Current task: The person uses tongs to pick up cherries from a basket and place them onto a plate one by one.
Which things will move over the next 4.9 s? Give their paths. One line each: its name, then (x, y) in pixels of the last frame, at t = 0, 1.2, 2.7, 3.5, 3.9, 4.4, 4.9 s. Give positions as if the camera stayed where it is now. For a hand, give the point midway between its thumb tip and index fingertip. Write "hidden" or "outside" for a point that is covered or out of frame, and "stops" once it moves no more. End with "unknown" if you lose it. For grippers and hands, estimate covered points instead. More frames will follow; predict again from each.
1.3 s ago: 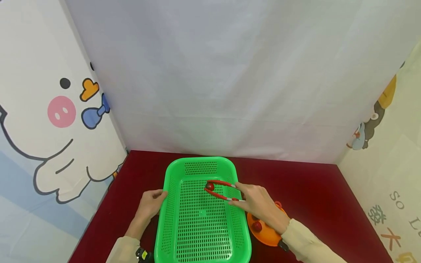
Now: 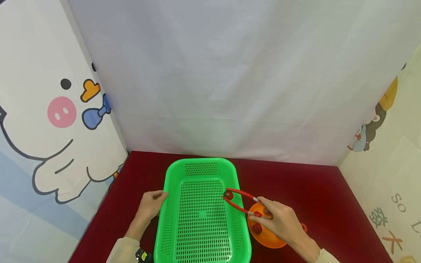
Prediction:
red kitchen tongs: (253, 206) (279, 223) (295, 249) (295, 249) (296, 248) (299, 240) (311, 229)
dark red cherry: (228, 195) (252, 208) (267, 234) (273, 237) (269, 233) (272, 236) (272, 236)
right hand: (247, 205) (273, 221) (284, 245) (285, 245) (285, 244) (290, 236) (301, 227)

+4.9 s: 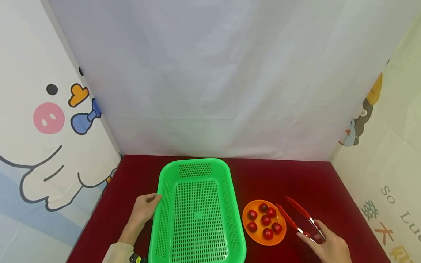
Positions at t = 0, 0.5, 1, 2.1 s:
red kitchen tongs: (305, 225) (312, 224) (314, 226) (313, 229)
right hand: (296, 223) (304, 222) (305, 224) (307, 210)

